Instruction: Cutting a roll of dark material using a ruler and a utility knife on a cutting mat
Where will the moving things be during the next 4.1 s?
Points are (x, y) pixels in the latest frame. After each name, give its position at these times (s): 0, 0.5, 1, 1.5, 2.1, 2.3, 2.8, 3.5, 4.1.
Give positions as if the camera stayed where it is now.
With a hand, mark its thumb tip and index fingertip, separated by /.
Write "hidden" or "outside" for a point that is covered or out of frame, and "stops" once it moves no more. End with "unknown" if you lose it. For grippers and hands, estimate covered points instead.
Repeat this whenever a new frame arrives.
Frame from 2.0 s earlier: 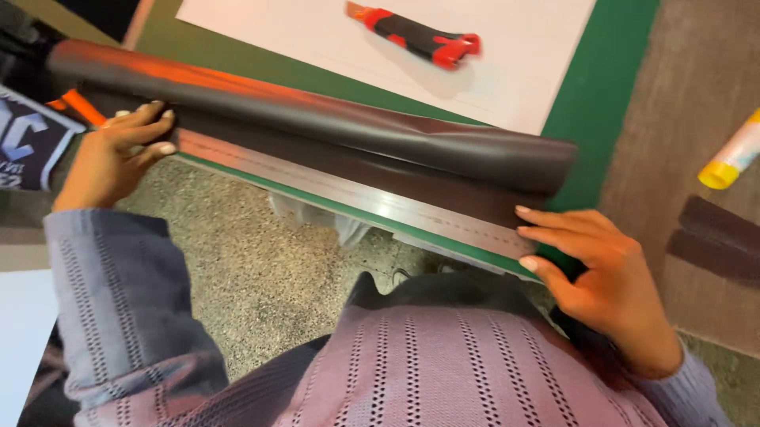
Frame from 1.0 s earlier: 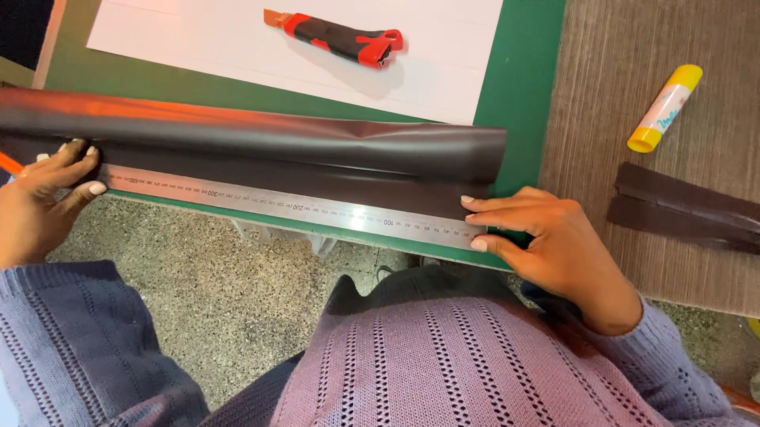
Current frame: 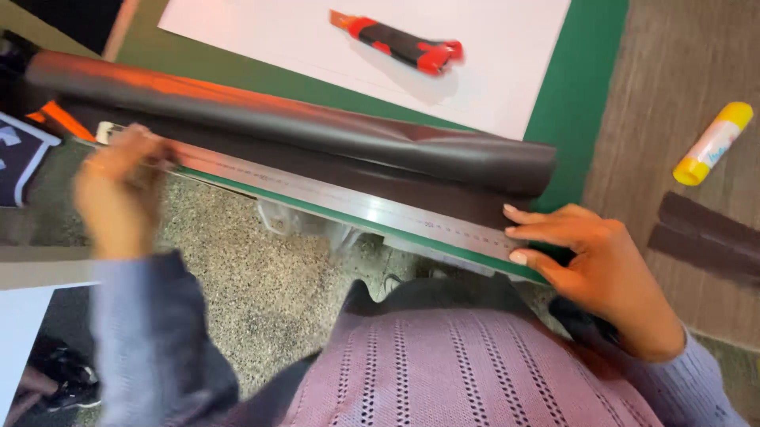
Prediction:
steel ruler: (303, 190) (303, 189) (295, 179) (289, 176) (279, 171) (279, 171) (290, 175) (328, 186) (328, 190)
red and black utility knife: (399, 43) (399, 43) (392, 33) (278, 147) (280, 155) (278, 159) (305, 171) (451, 207) (553, 232)
left hand: (170, 157)/(166, 147) (338, 222)/(310, 180) (337, 184)/(228, 162) (347, 186)/(229, 157) (349, 190)/(225, 155) (340, 189)/(225, 154) (355, 191)/(229, 152) (351, 192)/(222, 152) (346, 192)/(221, 154)
right hand: (512, 259)/(503, 235) (447, 68)/(432, 30) (397, 58)/(400, 32) (269, 160)/(257, 116) (286, 178)/(259, 140) (290, 176)/(256, 148) (331, 192)/(284, 162) (483, 236)/(433, 200) (603, 269)/(544, 229)

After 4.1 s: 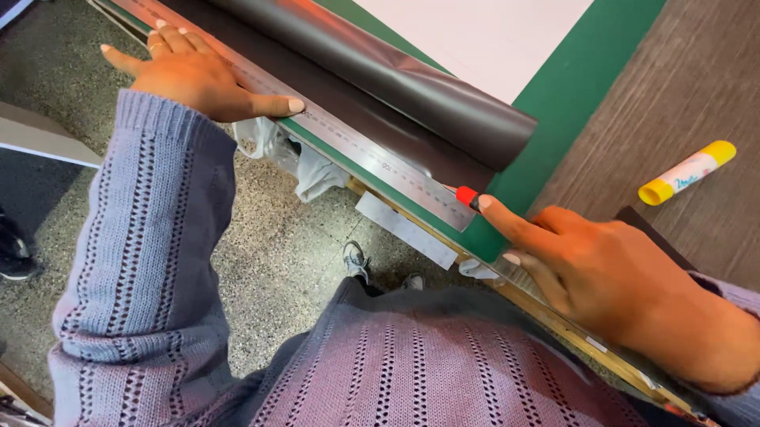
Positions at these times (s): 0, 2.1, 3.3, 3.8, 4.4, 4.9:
steel ruler: (291, 107) (342, 109) (290, 63) (321, 95) (276, 80) (273, 86)
red and black utility knife: (493, 211) (570, 248) hidden (611, 206) (523, 203) (523, 206)
roll of dark material: (338, 50) (371, 47) outside stops
left hand: (306, 113)/(183, 25) outside outside outside outside outside
right hand: (528, 261)/(485, 206) (549, 265)/(571, 278) unknown

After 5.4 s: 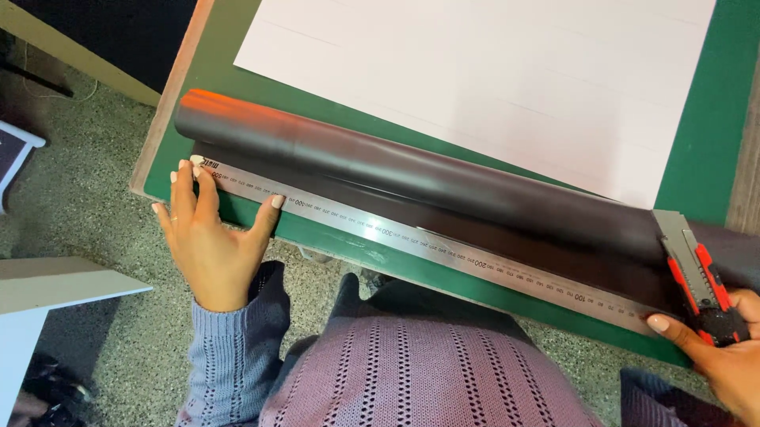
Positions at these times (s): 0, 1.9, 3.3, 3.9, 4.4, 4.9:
steel ruler: (420, 243) (429, 245) (428, 247) (430, 251) (433, 253) (423, 249)
red and black utility knife: (698, 282) hidden hidden hidden (693, 310) (694, 310)
left hand: (276, 199)/(208, 169) (287, 201)/(204, 170) (282, 198)/(196, 171) (283, 203)/(194, 176) (273, 205)/(194, 172) (269, 202)/(188, 170)

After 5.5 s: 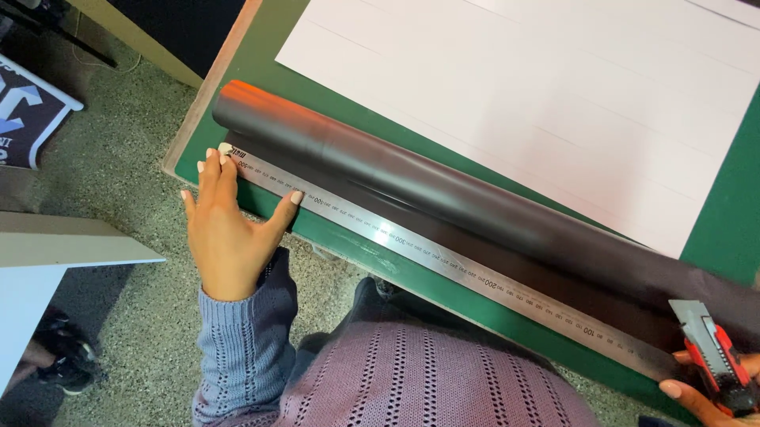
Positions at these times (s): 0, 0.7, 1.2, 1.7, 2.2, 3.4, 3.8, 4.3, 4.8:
steel ruler: (439, 260) (448, 253) (405, 229) (392, 226) (393, 230) (394, 232) (386, 229) (393, 234) (395, 237)
red and black utility knife: (716, 362) (723, 337) (395, 145) (271, 152) (266, 153) (265, 151) (265, 148) (267, 149) (273, 153)
left hand: (296, 197)/(232, 159) (297, 191)/(245, 164) (350, 202)/(240, 161) (356, 205)/(241, 154) (354, 207)/(246, 153) (354, 207)/(246, 150) (353, 208)/(245, 153) (342, 209)/(244, 157) (350, 210)/(244, 153)
right hand: (668, 383)/(679, 364) (661, 355)/(671, 331) (431, 208)/(371, 127) (293, 181)/(270, 145) (302, 185)/(258, 149) (317, 198)/(253, 144) (295, 187)/(268, 150) (293, 192)/(264, 143) (317, 213)/(259, 146)

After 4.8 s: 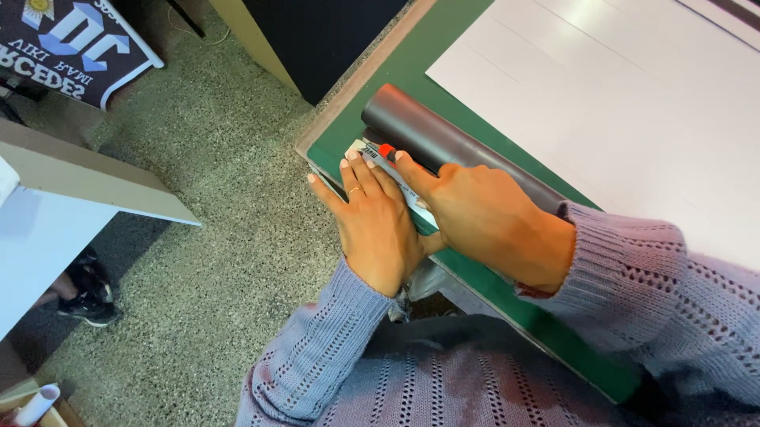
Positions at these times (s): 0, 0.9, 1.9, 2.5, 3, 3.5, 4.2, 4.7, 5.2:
steel ruler: (505, 276) (490, 261) (526, 282) (534, 285) (531, 285) (529, 289) (566, 313) (569, 316) (556, 314)
red and black utility knife: (408, 167) (472, 213) (559, 280) (606, 315) (655, 353) (726, 372) outside outside outside
left hand: (457, 237)/(375, 159) (462, 235)/(372, 160) (461, 229)/(370, 154) (460, 227)/(368, 151) (458, 226)/(371, 153) (462, 232)/(370, 160) (532, 336)/(548, 301) (549, 352)/(566, 293) (548, 329)/(561, 299)
right hand: (431, 233)/(400, 157) (524, 248)/(457, 206) (611, 332)/(549, 273) (686, 383)/(592, 312) (746, 422)/(636, 349) outside/(725, 357) outside outside (620, 416)/(670, 358)

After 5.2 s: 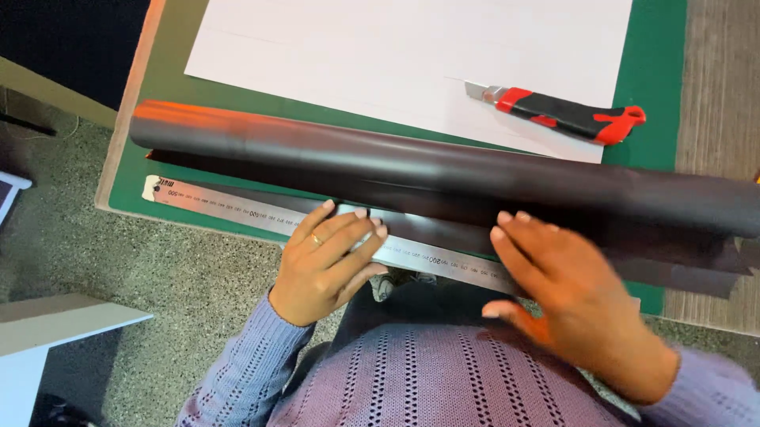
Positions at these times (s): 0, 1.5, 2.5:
steel ruler: (389, 249) (408, 269) (450, 330)
roll of dark material: (451, 170) (455, 194) (455, 196)
narrow strip of dark material: (410, 229) (406, 255) (415, 246)
left hand: (389, 267)/(386, 234) (415, 266)/(422, 221) (374, 248)/(380, 244)
right hand: (482, 310)/(493, 237) (527, 283)/(515, 274) (658, 375)/(628, 324)

